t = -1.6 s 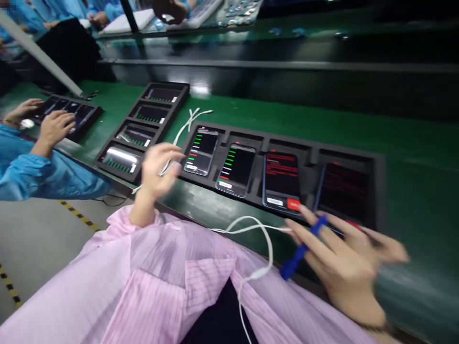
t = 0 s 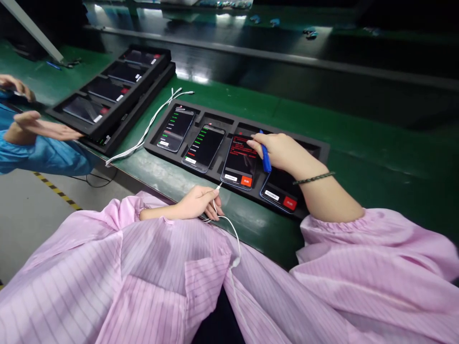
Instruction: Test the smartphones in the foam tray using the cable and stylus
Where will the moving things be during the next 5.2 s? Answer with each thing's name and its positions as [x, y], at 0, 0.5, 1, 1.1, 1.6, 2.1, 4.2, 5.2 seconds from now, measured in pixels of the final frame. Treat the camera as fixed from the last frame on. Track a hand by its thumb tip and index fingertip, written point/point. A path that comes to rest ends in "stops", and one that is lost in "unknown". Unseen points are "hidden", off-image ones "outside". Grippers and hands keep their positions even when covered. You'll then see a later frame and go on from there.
blue stylus pen: [265, 155] [265, 155] [260, 157] [259, 159] [271, 156] [350, 152] [358, 185] [361, 193]
white cable with inline remote: [237, 250] [237, 251] [237, 248] [237, 241] [238, 238] [217, 259] [229, 239] [229, 239]
left hand: [228, 187]/[219, 204] [223, 188]/[224, 201] [222, 185]/[215, 198] [220, 192]/[215, 198] [221, 193]/[220, 202] [211, 254]/[204, 275] unknown
right hand: [250, 143]/[252, 149] [248, 143]/[251, 151] [242, 145]/[247, 154] [242, 146]/[248, 154] [253, 144]/[250, 147] [324, 133]/[319, 134] [356, 162]/[339, 165] [355, 168]/[336, 170]

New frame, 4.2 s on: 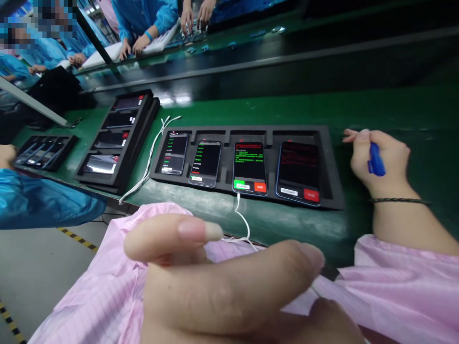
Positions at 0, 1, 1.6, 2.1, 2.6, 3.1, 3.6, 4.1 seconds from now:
blue stylus pen: [375, 159] [379, 167] [366, 167] [362, 168] [335, 192] [306, 219] [294, 210] [283, 202]
right hand: [360, 137]/[344, 144] [357, 144]/[343, 150] [340, 137]/[331, 151] [346, 140]/[330, 150] unknown

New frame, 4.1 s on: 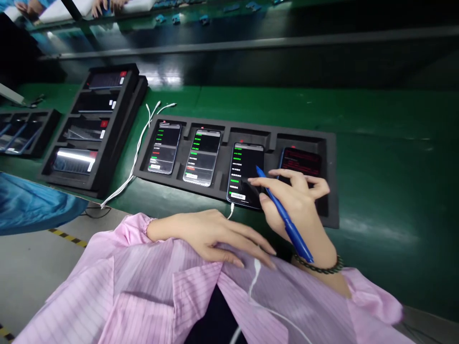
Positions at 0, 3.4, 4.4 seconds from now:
blue stylus pen: [284, 215] hidden [302, 224]
white cable with inline remote: [257, 267] [231, 233] [223, 237]
left hand: [245, 267]/[265, 274] [226, 204]/[211, 215] [229, 200]/[219, 214]

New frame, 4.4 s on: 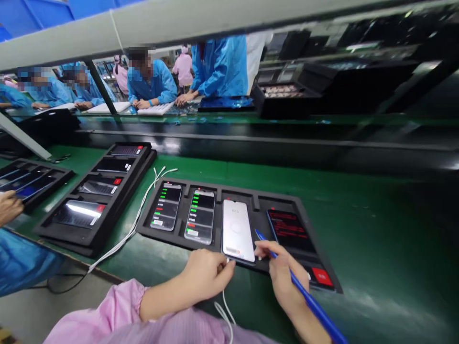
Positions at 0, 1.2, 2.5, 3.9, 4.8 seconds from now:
blue stylus pen: [301, 289] [319, 287] [270, 281] [254, 284] [256, 265]
white cable with inline remote: [228, 317] outside outside outside outside
left hand: [230, 262]/[222, 280] [234, 265]/[218, 280] [235, 265]/[217, 282] [229, 273]/[218, 287] [234, 271]/[221, 284]
right hand: [277, 251]/[254, 247] [262, 255]/[265, 269] [248, 254]/[241, 246] [231, 262]/[224, 245] [242, 244]/[240, 231]

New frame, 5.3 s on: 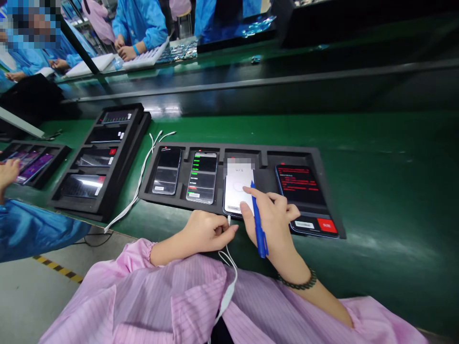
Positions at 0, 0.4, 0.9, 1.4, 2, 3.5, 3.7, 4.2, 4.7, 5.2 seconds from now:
blue stylus pen: [257, 220] [257, 218] [255, 224] [261, 235] [276, 244] [263, 219] [308, 177] [337, 173] [340, 181] [356, 185]
white cable with inline remote: [229, 291] [229, 292] [229, 293] [227, 281] [227, 295] [265, 341] [269, 342] outside outside outside
left hand: [234, 227]/[221, 238] [234, 226]/[221, 236] [232, 225]/[220, 236] [231, 221]/[218, 236] [233, 223]/[220, 234] [259, 247]/[250, 264] [282, 251]/[281, 265] [300, 246]/[308, 263] [300, 247]/[309, 250] [304, 245]/[306, 257]
right hand: [244, 202]/[242, 191] [244, 201]/[243, 190] [239, 207]/[237, 192] [242, 211]/[236, 201] [255, 213]/[241, 205] [255, 200]/[254, 199] [278, 166]/[285, 163] [310, 155]/[293, 162] [311, 164]/[297, 174] [334, 160]/[313, 168]

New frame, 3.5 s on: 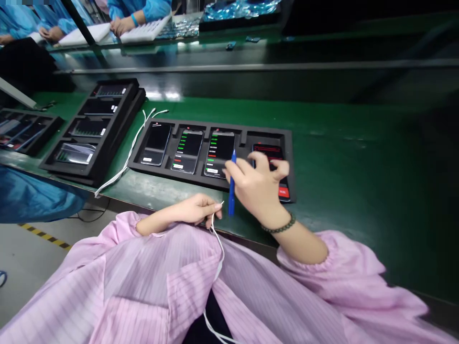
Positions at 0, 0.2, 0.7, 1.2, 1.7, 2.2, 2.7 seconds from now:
blue stylus pen: [232, 183] [273, 149] [301, 150] [300, 155] [312, 159] [309, 156] [328, 153]
white cable with inline remote: [219, 268] [223, 271] [237, 273] [256, 276] [253, 275] [217, 248] [174, 289]
left hand: [227, 206]/[218, 219] [245, 210]/[242, 220] [261, 208]/[263, 218] [261, 209]/[265, 208] [261, 203]/[263, 216] [220, 241]/[224, 252] [154, 334]/[160, 303]
right hand: [227, 167]/[228, 168] [250, 138]/[258, 138] [281, 132]/[269, 142] [279, 139]/[270, 151] [297, 136]/[283, 145] [294, 137]/[286, 146] [316, 130]/[305, 140]

